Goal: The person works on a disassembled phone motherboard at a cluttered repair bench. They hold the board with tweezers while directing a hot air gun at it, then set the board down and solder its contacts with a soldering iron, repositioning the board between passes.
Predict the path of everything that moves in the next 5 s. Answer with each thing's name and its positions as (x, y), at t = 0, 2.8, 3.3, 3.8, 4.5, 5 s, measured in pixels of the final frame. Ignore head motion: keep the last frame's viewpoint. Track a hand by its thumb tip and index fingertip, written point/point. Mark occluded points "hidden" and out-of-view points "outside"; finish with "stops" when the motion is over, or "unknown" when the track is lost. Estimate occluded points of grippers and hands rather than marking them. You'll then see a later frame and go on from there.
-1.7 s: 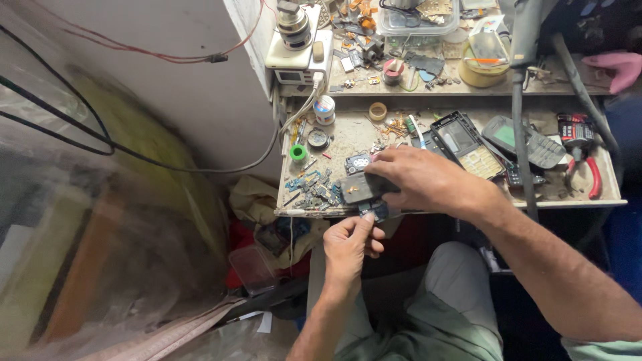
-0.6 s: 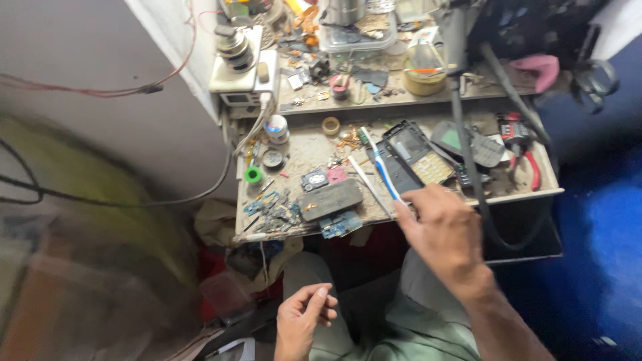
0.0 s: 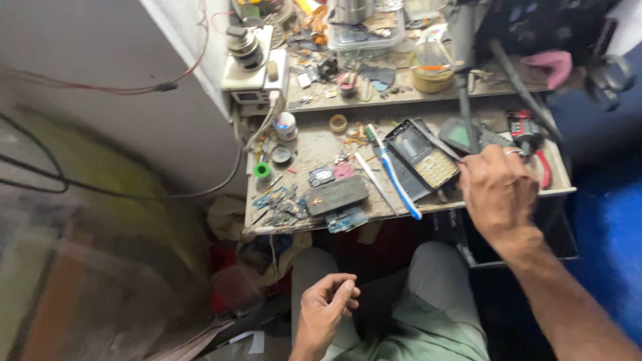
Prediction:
metal tweezers: (443, 144) hidden hidden (335, 310) (373, 283) (321, 290)
hot air gun: (462, 30) (462, 30) (462, 30) (462, 30) (542, 48) (378, 256)
right hand: (461, 170)/(468, 165) (522, 55)/(543, 35) (525, 52)/(542, 32) (461, 43)/(491, 33) (539, 105)/(519, 85) (343, 250)/(362, 253)

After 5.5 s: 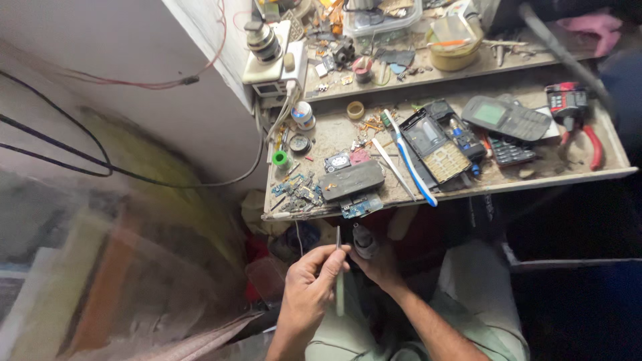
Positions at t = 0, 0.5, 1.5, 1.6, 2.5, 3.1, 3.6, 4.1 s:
metal tweezers: (339, 269) (354, 274) (354, 277) (353, 278) (356, 271) (351, 272) (350, 275) (355, 272)
left hand: (340, 255)/(348, 254) (352, 259)/(361, 258) stops
right hand: (333, 237)/(348, 224) (335, 244)/(340, 234) (341, 247)/(348, 244) (342, 246)/(350, 244) stops

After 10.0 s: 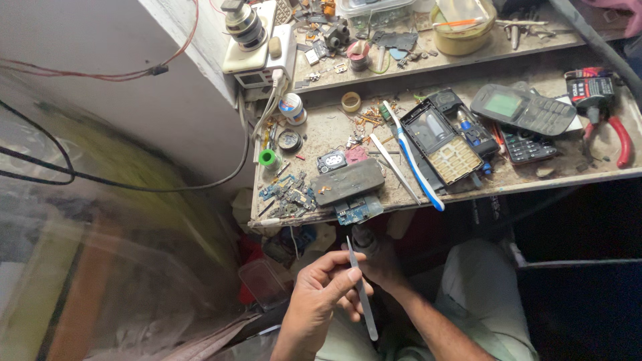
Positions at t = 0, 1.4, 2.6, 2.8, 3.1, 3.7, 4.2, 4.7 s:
metal tweezers: (361, 287) (359, 275) (363, 275) (364, 274) (367, 271) (370, 270) (368, 270) (367, 276)
left hand: (354, 271)/(362, 259) (351, 256)/(362, 254) (355, 257)/(367, 255) (357, 254)/(368, 254) stops
right hand: (340, 247)/(348, 243) (342, 251)/(346, 245) (344, 253)/(349, 248) (345, 253)/(350, 249) (345, 256)/(351, 252) stops

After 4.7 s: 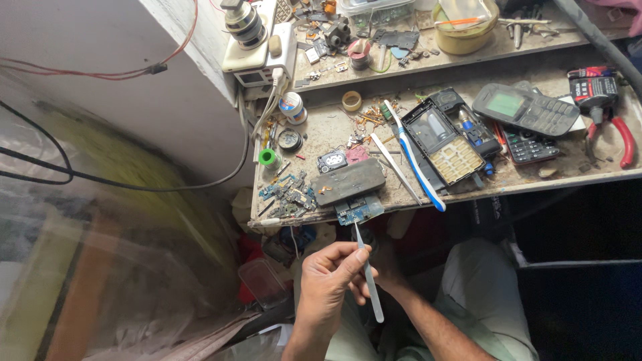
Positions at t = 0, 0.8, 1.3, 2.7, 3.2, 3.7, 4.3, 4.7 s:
metal tweezers: (367, 277) (366, 286) (358, 288) (365, 274) (363, 278) stops

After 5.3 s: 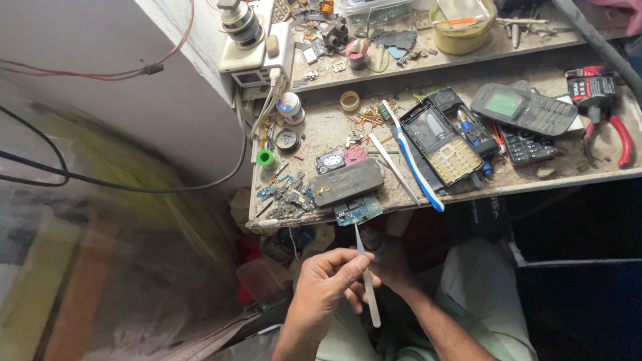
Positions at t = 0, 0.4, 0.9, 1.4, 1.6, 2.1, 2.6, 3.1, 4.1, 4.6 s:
metal tweezers: (366, 274) (364, 274) (365, 272) (366, 272) (366, 270) (371, 266) (428, 272) (426, 268) (376, 266) (376, 265)
hot air gun: (372, 245) (367, 243) (367, 242) (368, 244) (377, 250) (449, 271) (463, 252) (470, 244) (461, 136) (420, 137)
left hand: (361, 259)/(370, 262) (360, 259)/(369, 262) (360, 257)/(369, 261) (360, 255)/(369, 261) (362, 254)/(371, 258) (366, 252)/(373, 258) (467, 289)/(446, 271) (478, 271)/(472, 260) (373, 255)/(382, 253) (372, 255)/(382, 251)
right hand: (349, 254)/(353, 245) (344, 251)/(348, 246) (346, 253)/(350, 247) (349, 259)/(352, 251) (359, 269)/(363, 259) (427, 291)/(431, 257) (458, 291)/(471, 229) (473, 290)/(502, 264) (454, 128)/(478, 123) (406, 123)/(436, 126)

